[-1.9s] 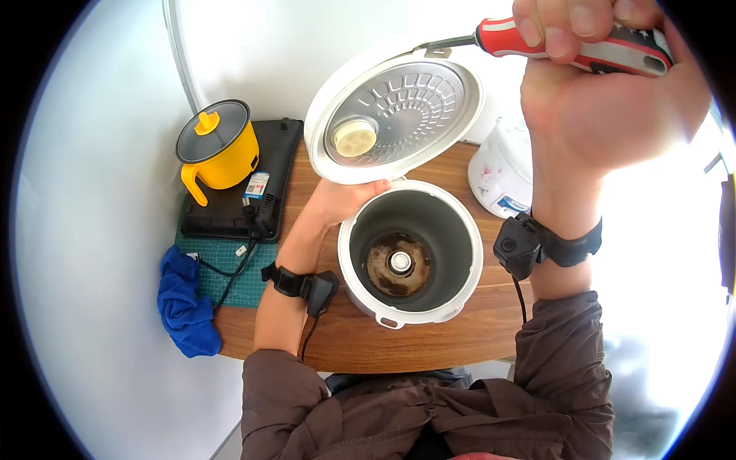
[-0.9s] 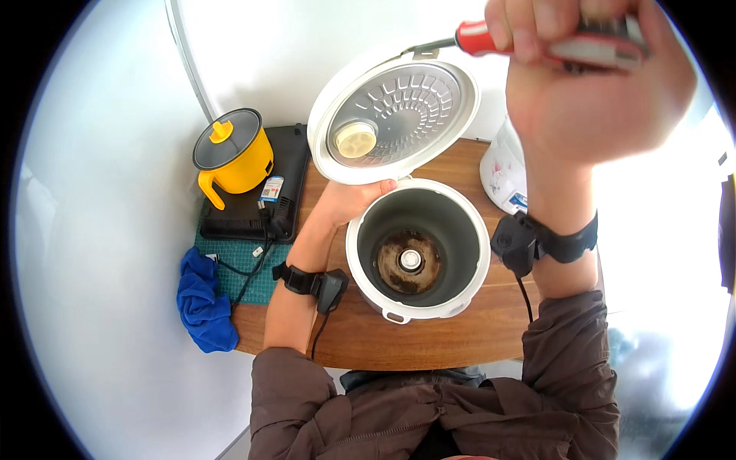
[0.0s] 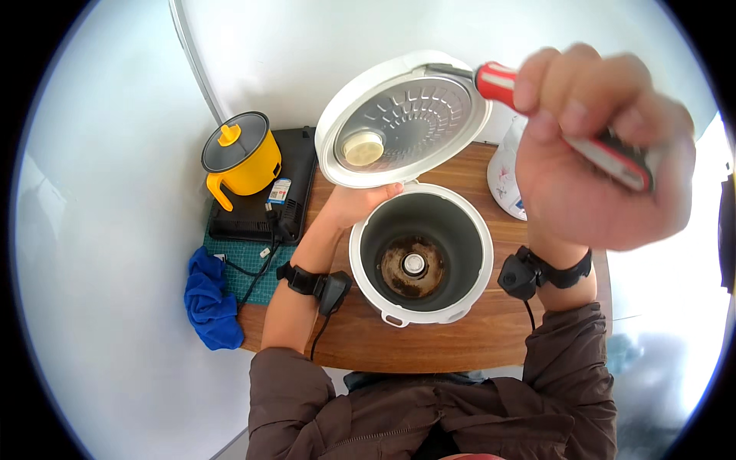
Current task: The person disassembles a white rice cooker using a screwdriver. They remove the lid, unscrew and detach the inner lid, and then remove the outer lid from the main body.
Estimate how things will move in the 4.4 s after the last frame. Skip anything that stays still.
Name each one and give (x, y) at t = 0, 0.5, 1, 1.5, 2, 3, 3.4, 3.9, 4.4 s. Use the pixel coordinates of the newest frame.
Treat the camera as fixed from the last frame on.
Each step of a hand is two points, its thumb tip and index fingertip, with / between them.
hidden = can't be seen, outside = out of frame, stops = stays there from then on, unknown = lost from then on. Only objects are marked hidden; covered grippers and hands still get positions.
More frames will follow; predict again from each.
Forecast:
red and black screwdriver: (523, 98) hidden hidden hidden (499, 87) (499, 94) (503, 86) (468, 27) (499, 44)
white rice cooker body: (421, 254) (422, 254) (419, 256) (418, 255) (406, 243) stops
white plastic outer lid: (401, 114) (401, 114) (401, 114) (401, 114) (401, 114) (382, 114) (389, 110) (383, 106) (384, 102)
left hand: (402, 187)/(404, 173) (400, 186)/(400, 170) (397, 187)/(397, 171) (397, 188)/(398, 174) (310, 139)/(326, 96) (354, 80)/(364, 64) (362, 78)/(355, 86) (346, 74)/(339, 74) (385, 49)/(380, 34)

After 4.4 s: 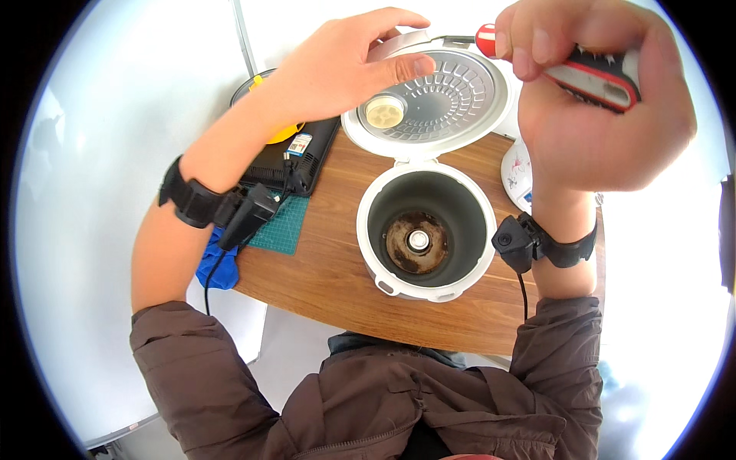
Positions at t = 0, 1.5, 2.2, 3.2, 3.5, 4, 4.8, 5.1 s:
red and black screwdriver: (529, 53) (542, 139) (546, 83) (503, 87) (541, 55) (534, 31) (499, 109) (548, 82)
left hand: (431, 41)/(429, 26) (422, 36)/(424, 29) (429, 37)/(431, 31) (417, 27)/(420, 28) (421, 34)/(423, 36) (430, 41)/(436, 36) (420, 45)/(429, 42) (428, 42)/(437, 40)

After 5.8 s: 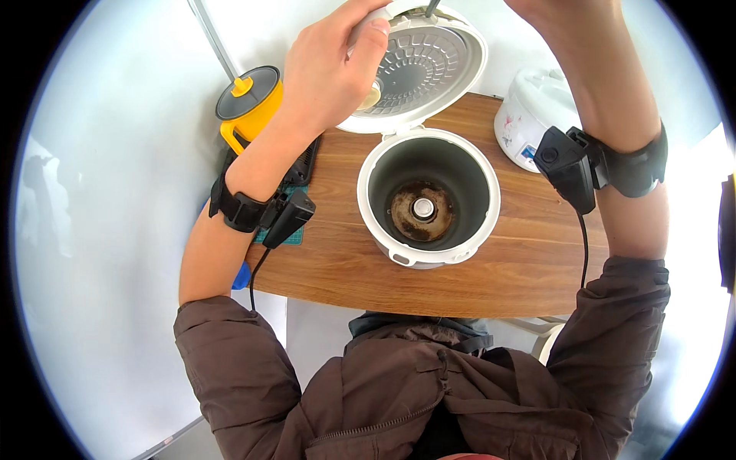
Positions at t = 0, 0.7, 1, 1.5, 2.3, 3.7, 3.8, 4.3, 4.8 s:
red and black screwdriver: (432, 7) (412, 9) (478, 49) outside outside (508, 40) (511, 45) (502, 67) (537, 105)
white rice cooker body: (428, 198) (428, 198) (428, 198) (428, 198) (428, 198) (435, 201) (431, 204) (433, 200) (449, 201)
white plastic outer lid: (409, 62) (395, 63) (398, 60) (395, 61) (410, 60) (404, 64) (403, 64) (409, 67) (440, 59)
embossed metal inner lid with white rim: (411, 71) (411, 71) (411, 71) (411, 71) (411, 71) (405, 82) (403, 84) (409, 82) (443, 69)
left hand: (383, 18)/(388, 10) (362, 19)/(377, 9) (365, 15)/(384, 10) (370, 16)/(388, 11) (378, 29)/(387, 9) (377, 27)/(412, 21) (382, 28)/(416, 22) (387, 35)/(407, 32) (377, 13)/(394, 4)

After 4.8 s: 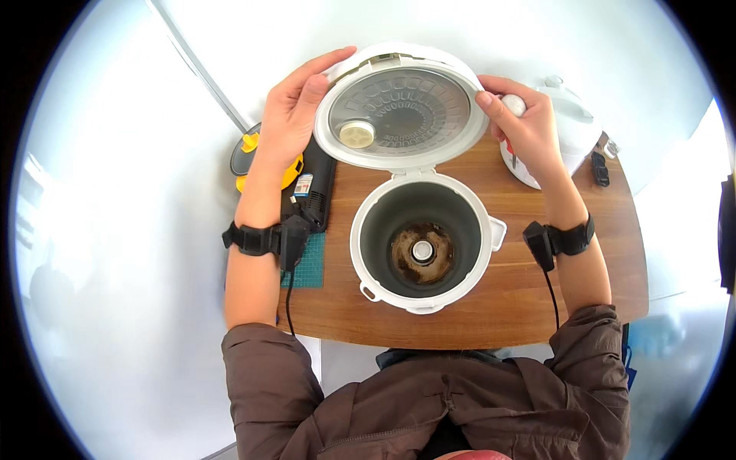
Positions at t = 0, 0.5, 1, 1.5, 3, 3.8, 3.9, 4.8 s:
red and black screwdriver: (512, 127) (517, 122) (529, 138) (531, 141) (523, 154) (495, 123) (482, 145) (487, 182)
white rice cooker body: (421, 242) (427, 248) (435, 249) (439, 246) (433, 246) (441, 242) (442, 242) (432, 248)
white plastic outer lid: (400, 101) (425, 103) (439, 105) (443, 106) (457, 132) (466, 114) (465, 114) (440, 125)
embossed metal inner lid with white rim: (400, 113) (410, 118) (409, 135) (409, 141) (421, 151) (429, 122) stops
left hand: (325, 74)/(348, 56) (371, 80)/(358, 67) (372, 97)/(360, 99) (369, 117)/(366, 114) (427, 140)/(435, 133) (439, 91)/(450, 82) (438, 89)/(444, 70) (436, 81)/(447, 71)
right hand: (474, 95)/(472, 86) (482, 99)/(478, 95) (503, 119)/(491, 113) (503, 125)/(495, 114) (489, 145)/(488, 127) (478, 121)/(483, 115) (467, 146)/(474, 132) (478, 160)/(480, 147)

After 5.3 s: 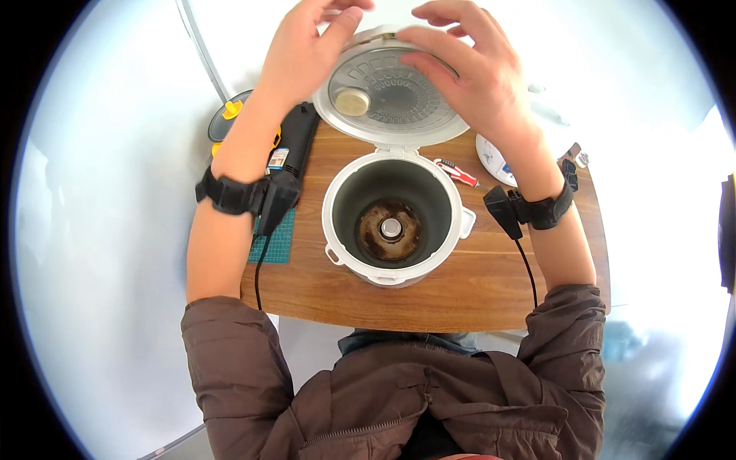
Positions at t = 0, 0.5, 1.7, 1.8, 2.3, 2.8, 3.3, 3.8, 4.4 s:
white plastic outer lid: (393, 83) (398, 78) (403, 72) (401, 72) (399, 75) (390, 83) (401, 91) (396, 89) (392, 138)
embossed metal inner lid with white rim: (393, 93) (400, 88) (395, 101) (393, 103) (408, 134) (410, 184) (419, 203) (418, 206) (410, 209)
left hand: (360, 9)/outside (390, 17)/(406, 30) (399, 10)/(405, 51) (391, 10)/(400, 52) (388, 3)/(412, 39) outside/(399, 32) outside/(407, 35) (368, 4)/(400, 38) (393, 51)/(405, 73)
right hand: (422, 58)/(416, 23) (394, 48)/(388, 26) (347, 87)/(333, 79) (345, 91)/(336, 80) (365, 156)/(359, 146) (386, 255)/(378, 248) (408, 285)/(401, 279) (405, 292)/(396, 285) (446, 256)/(437, 245)

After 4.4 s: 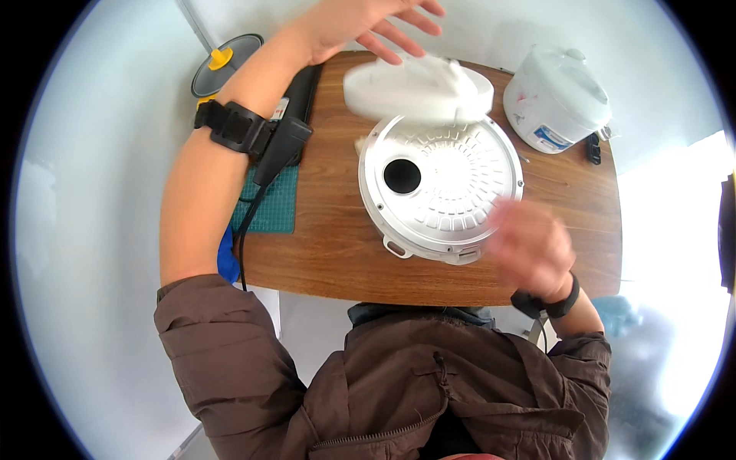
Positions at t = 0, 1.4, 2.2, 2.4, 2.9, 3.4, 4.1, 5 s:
white plastic outer lid: (419, 91) (457, 69) (605, 155) (607, 217) (577, 226) (566, 224) (562, 225) (551, 224)
round cream steam valve: (363, 146) (321, 148) (326, 162) hidden hidden hidden hidden (313, 150)
left hand: outside/(435, 13) (330, 165)/(339, 147) (339, 165)/(334, 157) (331, 158)/(326, 154) (300, 185)/(295, 177) (297, 194)/(292, 183) (293, 201)/(289, 186) (327, 158)/(317, 137)
right hand: (493, 242)/(487, 234) (508, 71)/(490, 68) (634, 202)/(628, 180) (614, 261)/(619, 243) (587, 260)/(581, 242) (583, 256)/(573, 246) (594, 256)/(590, 246) (589, 247)/(586, 238)

